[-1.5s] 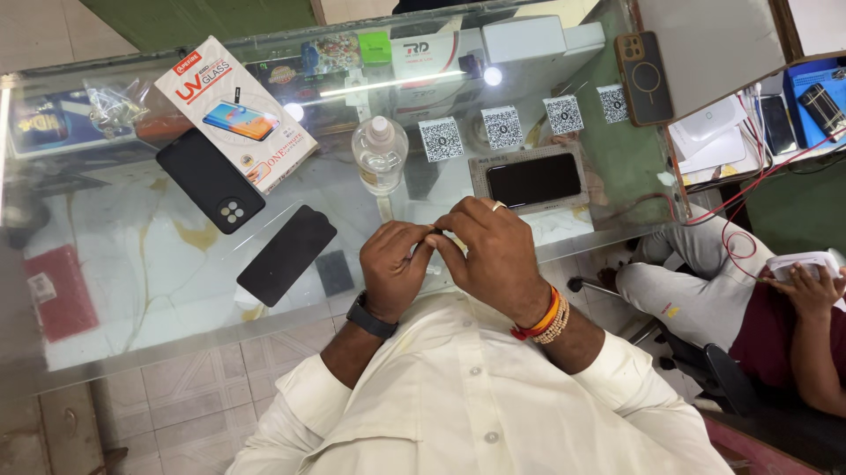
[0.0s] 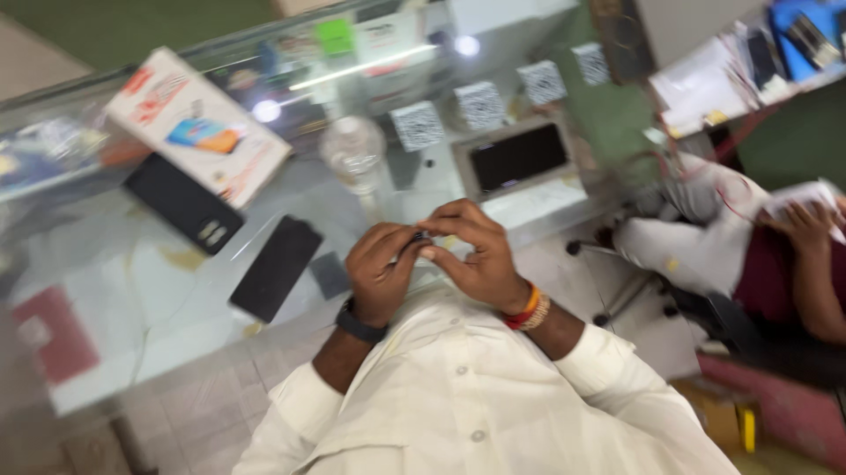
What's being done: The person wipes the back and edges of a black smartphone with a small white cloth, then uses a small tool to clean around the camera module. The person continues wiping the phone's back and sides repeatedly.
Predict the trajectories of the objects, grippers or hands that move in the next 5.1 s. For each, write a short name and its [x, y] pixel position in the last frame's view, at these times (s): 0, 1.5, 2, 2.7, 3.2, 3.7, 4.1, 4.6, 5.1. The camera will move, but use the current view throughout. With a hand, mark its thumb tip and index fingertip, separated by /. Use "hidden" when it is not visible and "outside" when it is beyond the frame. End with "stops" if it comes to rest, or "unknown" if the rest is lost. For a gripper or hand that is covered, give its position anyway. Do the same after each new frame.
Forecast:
small black glue tube: [423, 236] [743, 310] outside [814, 168] [762, 154] [739, 151] [715, 143] [697, 139] [695, 134]
left hand: [422, 238]/[416, 228] [713, 307]/[709, 314] [773, 272]/[754, 242] [675, 224]/[683, 148] [653, 213]/[666, 140] [679, 212]/[663, 164] [614, 249]/[593, 215] [594, 259]/[570, 234] [577, 259]/[571, 262]
right hand: [421, 252]/[419, 224] [778, 321]/[775, 307] outside [802, 176]/[817, 158] [759, 160]/[772, 145] [743, 154]/[751, 141] [723, 145]/[728, 132] [707, 140]/[707, 127] [706, 135]/[704, 123]

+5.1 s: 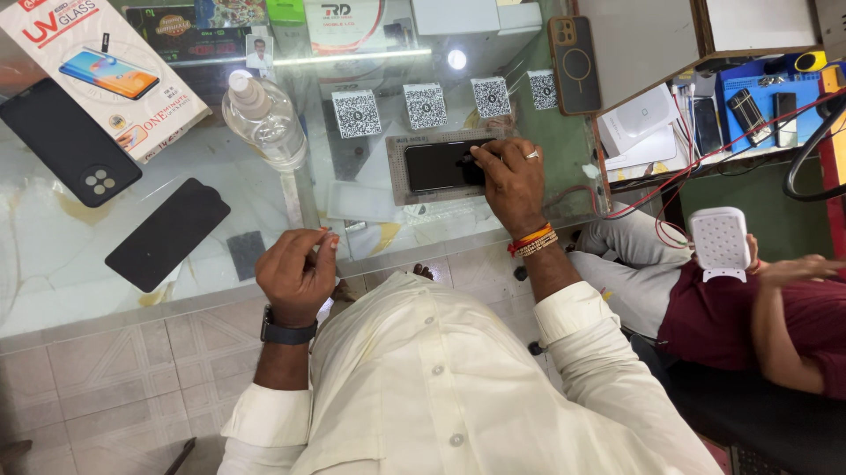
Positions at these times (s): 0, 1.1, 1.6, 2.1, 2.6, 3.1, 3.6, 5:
small black glue tube: [468, 158] [464, 152] [464, 158] [456, 156] [464, 158] [474, 159] [486, 157] [605, 144]
left hand: [332, 233]/[324, 234] [339, 227]/[327, 223] [344, 232]/[332, 226] [344, 236]/[332, 228] [343, 237]/[330, 230] [350, 239]/[338, 232] [357, 241]/[344, 235] [403, 169]/[409, 163]
right hand: [478, 160]/[472, 150] [481, 152]/[470, 142] [482, 157]/[470, 147] [476, 156]/[461, 146] [482, 157]/[469, 146] [494, 159]/[479, 148] [493, 159]/[490, 148] [590, 139]/[603, 133]

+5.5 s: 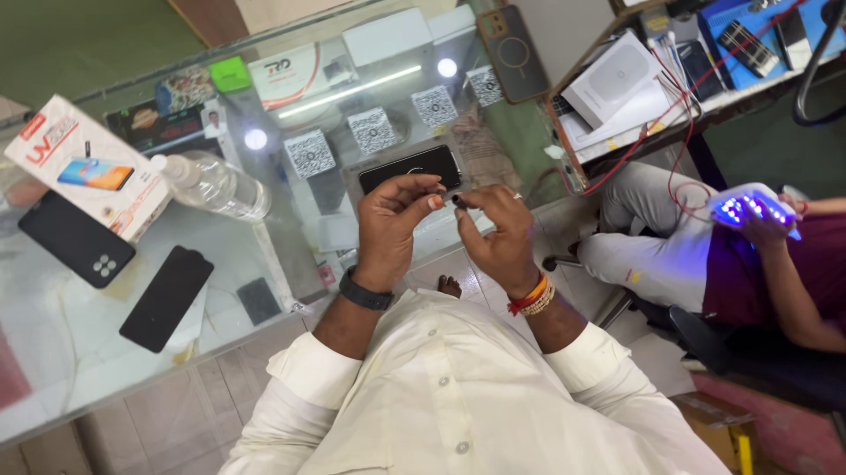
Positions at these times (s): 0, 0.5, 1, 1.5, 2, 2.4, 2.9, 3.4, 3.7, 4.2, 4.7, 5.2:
small black glue tube: [457, 201] [472, 222] [501, 262] [544, 267] [551, 237] hidden hidden hidden hidden hidden hidden hidden
clear glass screen protector: hidden hidden hidden hidden hidden hidden hidden hidden hidden [494, 290] outside outside
left hand: [437, 200]/[434, 180] [464, 222]/[463, 203] [494, 269]/[511, 254] [543, 272]/[556, 263] [496, 309]/[488, 295] [458, 239]/[447, 232] [450, 299]/[438, 285] [426, 309]/[414, 302] [435, 317]/[433, 308] [478, 337]/[478, 306] outside/[457, 442] outside
right hand: [461, 211]/[464, 198] [475, 230]/[476, 215] [499, 272]/[494, 255] [534, 275]/[531, 261] [531, 228]/[534, 224] [519, 175]/[529, 171] [457, 200]/[463, 171] [448, 188]/[455, 165] [459, 199]/[474, 181] [505, 323]/[523, 280] outside outside

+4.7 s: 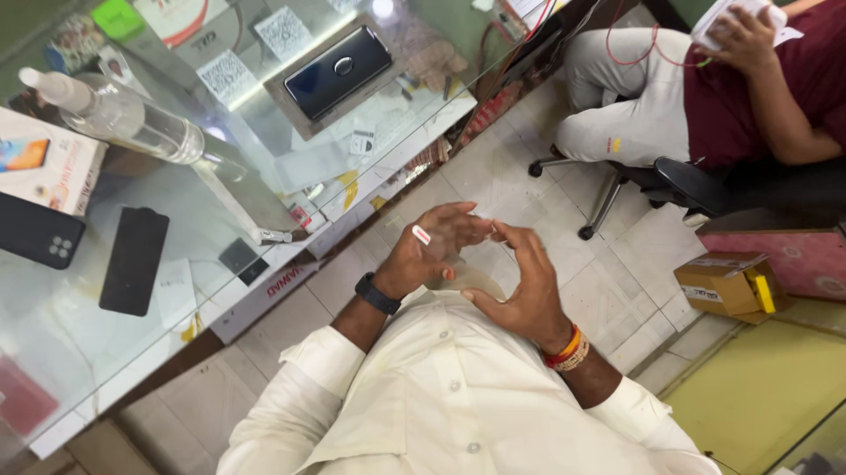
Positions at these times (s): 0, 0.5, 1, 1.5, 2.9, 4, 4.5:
clear glass screen protector: [456, 248] [455, 280] [463, 263] [448, 266] [403, 292] [355, 160] outside
left hand: [455, 279]/[474, 202] [468, 325]/[472, 235] [470, 318]/[479, 232] [455, 306]/[467, 226] [345, 274]/[403, 212] [371, 202]/[339, 130] outside
right hand: [471, 288]/[500, 221] [458, 254]/[457, 233] [474, 239]/[477, 231] [467, 269]/[470, 262] [517, 353]/[522, 365] [438, 210]/[442, 140] outside

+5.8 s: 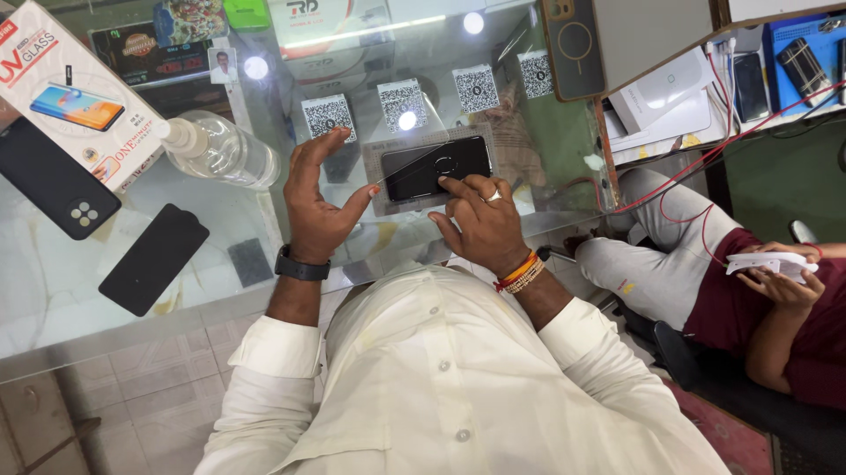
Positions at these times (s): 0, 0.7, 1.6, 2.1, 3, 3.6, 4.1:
clear glass screen protector: [390, 156] [380, 152] [391, 148] [389, 148] [425, 167] [448, 168] [452, 171]
left hand: [376, 186]/[340, 134] [372, 187]/[335, 134] [375, 187]/[342, 134] [374, 189]/[340, 134] [396, 204]/[378, 147] [423, 201]/[414, 145] [429, 203]/[423, 145]
right hand: [432, 215]/[453, 213] [426, 215]/[446, 211] [439, 205]/[448, 216] [434, 206]/[446, 215] [509, 190]/[516, 188] [525, 165]/[534, 156] [487, 212]/[514, 121]

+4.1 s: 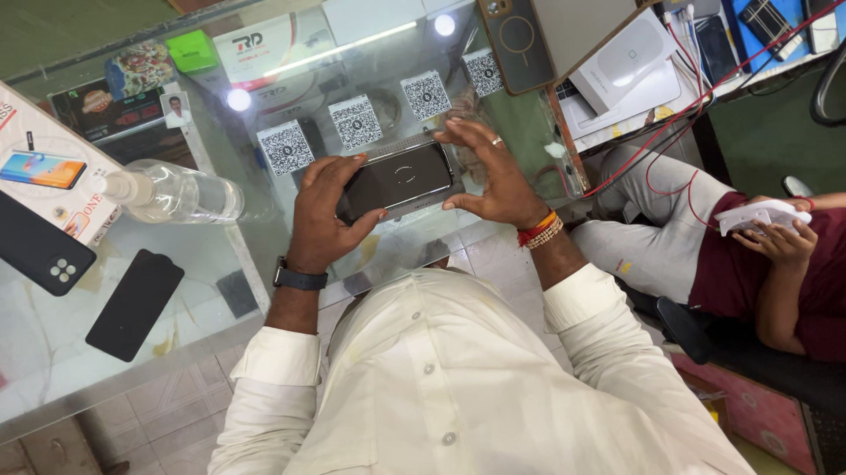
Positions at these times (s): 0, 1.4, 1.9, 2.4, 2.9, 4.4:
right hand: [440, 215]/[449, 121] [439, 193]/[441, 105] [442, 189]/[442, 103] [442, 187]/[442, 101] [441, 190]/[441, 103] [435, 195]/[434, 108]

